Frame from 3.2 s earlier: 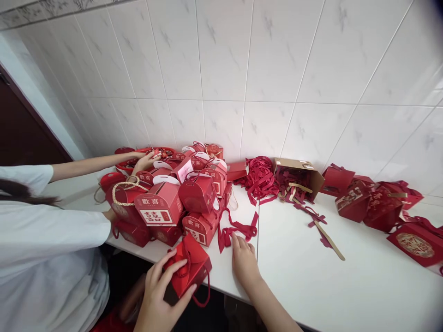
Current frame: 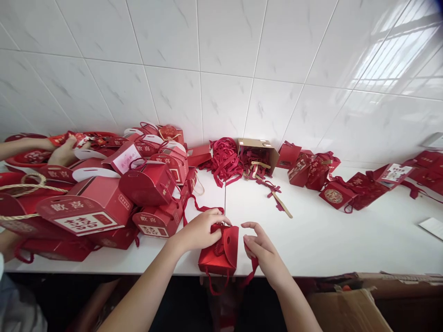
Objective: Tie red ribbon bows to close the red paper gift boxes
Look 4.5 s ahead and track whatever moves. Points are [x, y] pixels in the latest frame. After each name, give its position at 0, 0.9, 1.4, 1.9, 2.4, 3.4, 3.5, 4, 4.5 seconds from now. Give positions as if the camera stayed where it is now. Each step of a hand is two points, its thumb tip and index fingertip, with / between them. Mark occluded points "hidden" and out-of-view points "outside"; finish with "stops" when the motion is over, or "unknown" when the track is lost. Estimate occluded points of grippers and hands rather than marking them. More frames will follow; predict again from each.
red satin ribbon: [252, 266] [238, 264] [228, 253] [232, 259] [223, 254] [210, 246] [198, 249] [238, 248] [232, 243]
left hand: [220, 230]/[232, 227] [222, 241]/[228, 237] [223, 240]/[226, 243] [221, 230]/[225, 234] [205, 247]/[201, 238] [185, 248]/[179, 261] [171, 255]/[165, 266] [210, 244]/[208, 255] [186, 241]/[173, 256]
right hand: [245, 234]/[242, 230] [233, 235]/[227, 224] [229, 238]/[221, 229] [226, 232]/[220, 233] unknown

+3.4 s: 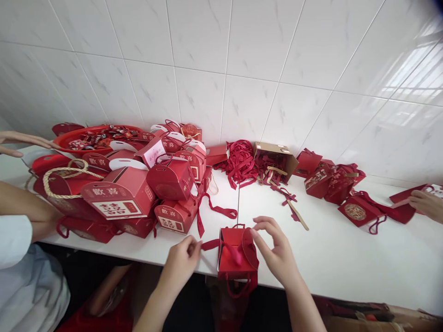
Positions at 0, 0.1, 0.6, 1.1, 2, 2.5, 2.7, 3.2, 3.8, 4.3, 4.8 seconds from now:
red satin ribbon: [225, 245] [212, 247] [255, 252] [249, 246] [232, 238] [233, 239] [241, 238] [250, 246] [251, 213] [245, 219] [235, 238]
left hand: [200, 244]/[195, 255] [186, 248]/[180, 258] [228, 243]/[223, 254] [204, 237]/[190, 250] [209, 258]/[209, 242] [190, 237]/[190, 230] [175, 224]/[180, 221] [220, 202]/[224, 202] [249, 220]/[248, 217] [233, 210]/[240, 201] [174, 225]/[173, 220]
right hand: [254, 233]/[252, 236] [265, 238]/[263, 241] [259, 248]/[262, 263] [277, 238]/[289, 257] [263, 243]/[252, 259] [271, 243]/[270, 243] [285, 235]/[281, 232] [281, 206]/[271, 206] [256, 216]/[248, 216] [258, 220]/[244, 213] [304, 237]/[301, 237]

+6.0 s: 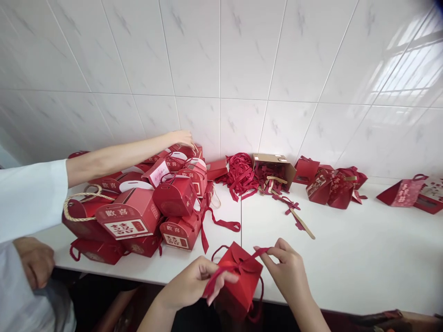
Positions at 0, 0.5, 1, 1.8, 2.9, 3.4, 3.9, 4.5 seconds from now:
small red paper gift box: [239, 278] [243, 275] [243, 273] [241, 267] [242, 264] [247, 259] [373, 213] [373, 213]
red satin ribbon: [237, 266] [245, 263] [248, 266] [243, 254] [238, 243] [247, 246] [379, 203] [379, 203]
left hand: [228, 280]/[234, 289] [233, 270]/[252, 247] [235, 254]/[242, 260] [221, 247]/[218, 249] [225, 246]/[225, 250] [206, 249]/[202, 248] [210, 254]/[203, 245] [219, 276]/[224, 281]
right hand: [261, 252]/[265, 267] [243, 265]/[247, 274] [256, 264]/[259, 269] [267, 266]/[268, 275] [243, 251]/[239, 254] [251, 287]/[256, 236] [303, 232]/[329, 221] [231, 269]/[223, 261]

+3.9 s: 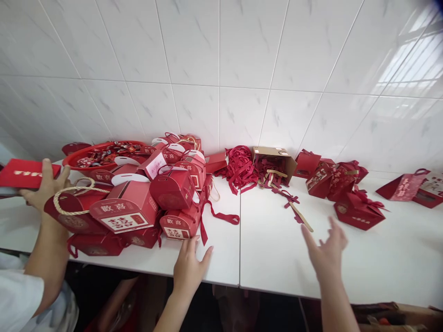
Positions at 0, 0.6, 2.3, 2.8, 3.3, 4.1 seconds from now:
red satin ribbon: [213, 213] [213, 213] [292, 283] [315, 277] [314, 273] [311, 268]
left hand: [208, 246]/[201, 237] [217, 268]/[221, 272] unknown
right hand: [302, 225]/[328, 215] [228, 262]/[221, 253] [314, 257]/[313, 244] [320, 264]/[317, 260] unknown

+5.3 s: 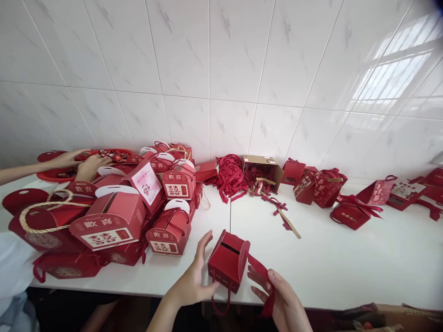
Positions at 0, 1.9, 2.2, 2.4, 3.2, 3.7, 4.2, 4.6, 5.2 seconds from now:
small red paper gift box: [228, 261] [232, 260] [233, 261] [233, 262] [234, 272] [237, 277] [239, 279] [239, 278] [238, 274]
red satin ribbon: [267, 284] [285, 287] [264, 274] [253, 266] [228, 264] [228, 261] [228, 261] [220, 259] [240, 262]
left hand: [218, 282]/[212, 234] [228, 239]/[222, 228] [227, 243]/[223, 235] [225, 246]/[222, 238] [224, 264]/[229, 258] [228, 270]/[227, 269] [229, 272]/[228, 267] [218, 248]/[220, 261] [221, 251]/[221, 253]
right hand: [271, 268]/[267, 284] [354, 319]/[350, 320] unknown

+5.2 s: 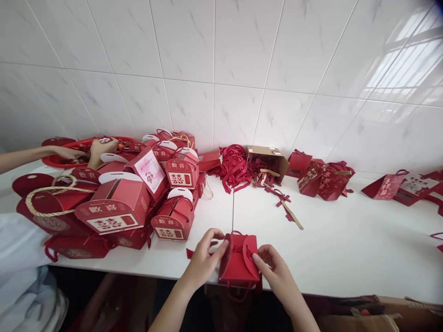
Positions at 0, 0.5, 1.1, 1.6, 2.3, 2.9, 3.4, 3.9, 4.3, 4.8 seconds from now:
red satin ribbon: [242, 250] [245, 251] [252, 251] [253, 252] [259, 245] [266, 244] [272, 242] [270, 242] [262, 208] [251, 217]
left hand: [224, 239]/[223, 241] [222, 239]/[209, 252] [209, 238]/[207, 235] [214, 244]/[216, 237] [199, 229]/[199, 226] [209, 201]/[207, 198] [223, 189]/[217, 187] [223, 192]/[219, 190] [255, 211]/[244, 198] [242, 214]/[240, 203]
right hand: [255, 254]/[257, 258] [263, 245]/[278, 262] [276, 251]/[276, 252] [257, 271]/[254, 258] [301, 240]/[294, 240] [300, 221]/[295, 216] [295, 209]/[292, 210] [306, 205]/[299, 206] [265, 213]/[258, 215] [262, 219]/[251, 217]

